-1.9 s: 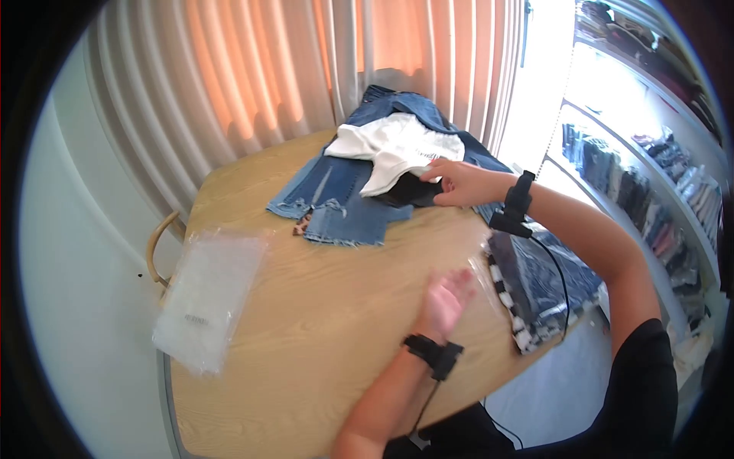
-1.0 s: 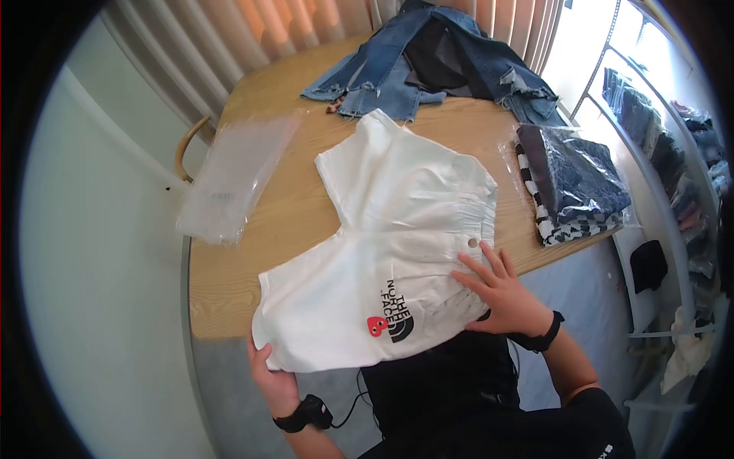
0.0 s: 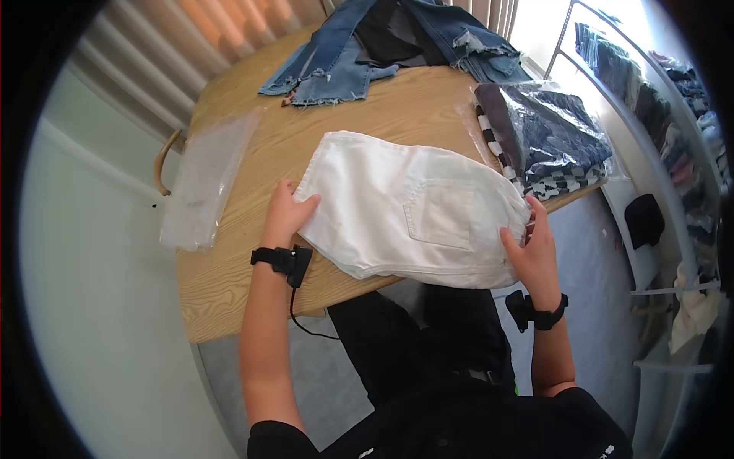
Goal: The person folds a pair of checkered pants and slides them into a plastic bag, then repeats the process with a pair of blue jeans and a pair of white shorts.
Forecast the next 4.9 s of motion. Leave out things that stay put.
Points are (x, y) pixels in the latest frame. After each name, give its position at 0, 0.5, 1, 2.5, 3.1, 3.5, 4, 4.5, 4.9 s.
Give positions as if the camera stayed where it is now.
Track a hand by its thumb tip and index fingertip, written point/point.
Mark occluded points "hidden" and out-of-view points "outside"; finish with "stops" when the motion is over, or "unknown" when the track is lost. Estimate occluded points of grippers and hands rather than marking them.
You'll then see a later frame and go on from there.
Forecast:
white shorts with red heart patch: (407, 210) (416, 227) (308, 178) (353, 215) (361, 208) (363, 210) (363, 218) (354, 228) (356, 235)
left hand: (315, 194)/(289, 181) (398, 317)/(397, 250) (236, 219)/(258, 191) (258, 214)/(256, 204) (264, 199)/(248, 191) (260, 226)/(261, 216) (257, 234)/(248, 219) (391, 296)/(381, 261) (410, 293)/(410, 269)
right hand: (507, 231)/(529, 198) (518, 267)/(502, 252) (420, 354)/(391, 324) (429, 156)/(423, 135) (437, 139)/(434, 127) (448, 152)/(446, 151) (461, 194)/(465, 156) (458, 206)/(446, 200) (444, 230)/(428, 214)

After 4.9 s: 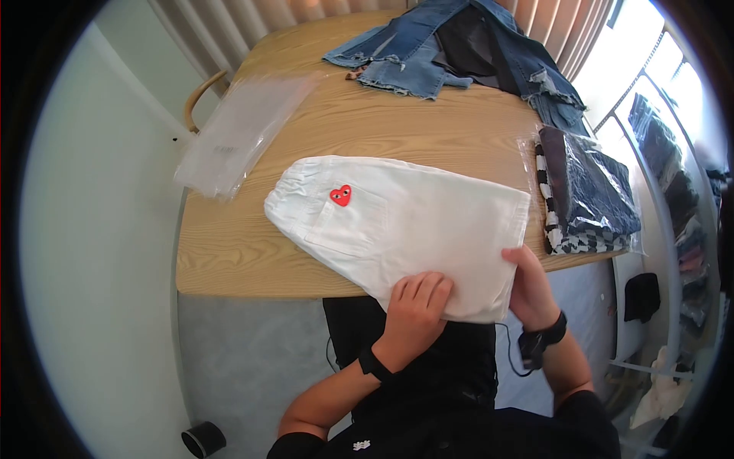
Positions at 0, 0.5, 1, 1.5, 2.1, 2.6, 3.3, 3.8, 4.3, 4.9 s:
white shorts with red heart patch: (407, 233) (351, 218) (362, 228) (419, 231) (461, 253) (488, 252) (496, 246) (526, 265) (543, 270) (551, 272)
clear plastic bag: hidden hidden hidden hidden (241, 122) (245, 122) (311, 262) (328, 242) (382, 178) (397, 179)
left hand: (439, 305)/(449, 282) (322, 252)/(309, 237) (304, 245)/(283, 229) (362, 278)/(360, 275) (238, 169)/(234, 154) (239, 163)/(239, 161) (339, 299)/(334, 265) (342, 238)/(345, 225) (419, 275)/(404, 235) (412, 260)/(428, 241)
right hand: (502, 256)/(485, 234) (402, 288)/(411, 235) (418, 234)/(390, 227) (466, 248)/(419, 231) (516, 267)/(481, 250) (516, 301)/(510, 276) (538, 283)/(525, 264) (578, 310)/(547, 277) (581, 318)/(563, 275) (586, 322)/(570, 282)

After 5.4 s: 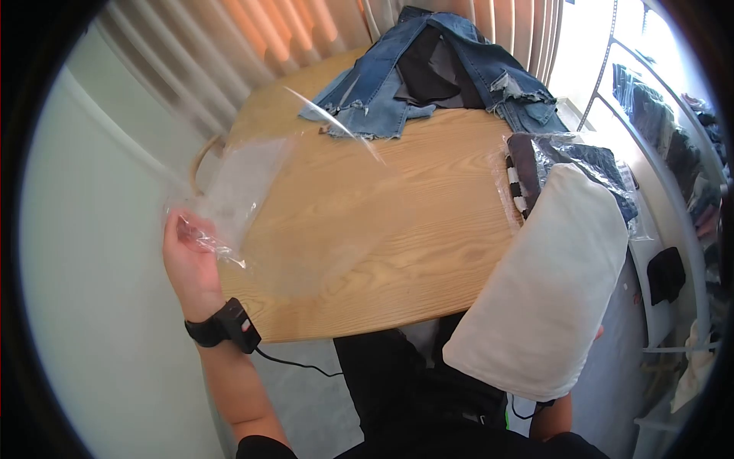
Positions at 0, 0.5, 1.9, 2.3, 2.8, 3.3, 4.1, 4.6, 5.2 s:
white shorts with red heart patch: (544, 287) (541, 277) (475, 320) (439, 304) (450, 310) (441, 335) (449, 294) (408, 293) (332, 233)
clear plastic bag: (281, 195) (314, 186) (368, 244) (368, 244) (361, 239) (351, 231) (352, 245) (355, 246) (322, 250)
left hand: (176, 218)/(178, 218) (273, 285)/(268, 280) (417, 324)/(429, 306) (408, 320)/(391, 294) (352, 314)/(356, 299) (343, 299)/(337, 270) (370, 332)/(372, 315) (348, 335)/(350, 339) (342, 345)/(351, 353)
right hand: (592, 323)/(571, 287) (589, 322)/(566, 287) (537, 323)/(500, 296) (490, 324)/(487, 290) (489, 325)/(490, 296) (499, 336)/(483, 314) (480, 313)/(476, 297) (431, 337)/(421, 323) (342, 263)/(335, 258)

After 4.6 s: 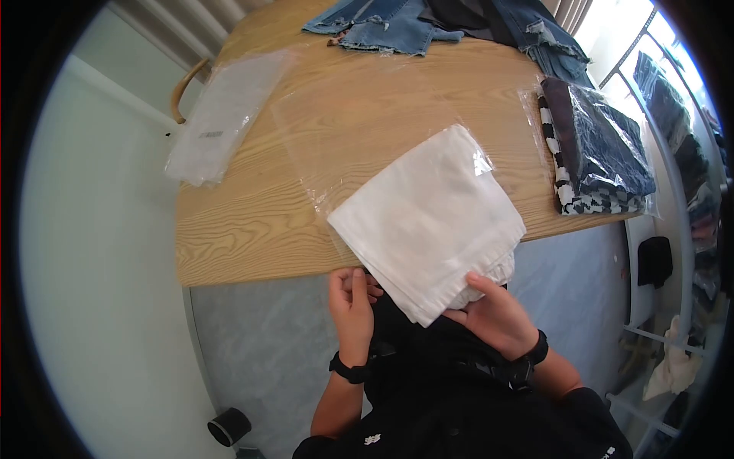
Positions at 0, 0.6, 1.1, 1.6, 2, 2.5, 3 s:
white shorts with red heart patch: (430, 223) (344, 147) (323, 127) (357, 158) (597, 134) (613, 152) (613, 152)
clear plastic bag: (378, 161) (338, 163) (339, 151) (388, 172) (610, 137) (616, 152) (616, 152)
left hand: (362, 270)/(363, 275) (355, 283)/(365, 292) (372, 294)/(376, 300) (446, 328)/(446, 320) (434, 330)/(437, 309) (373, 261)/(369, 254) (354, 225)/(352, 225)
right hand: (471, 276)/(452, 258) (365, 180)/(354, 174) (402, 135)/(353, 137) (393, 169)/(401, 155) (667, 142)/(650, 127) (656, 150)/(665, 126) (633, 78)/(631, 74)

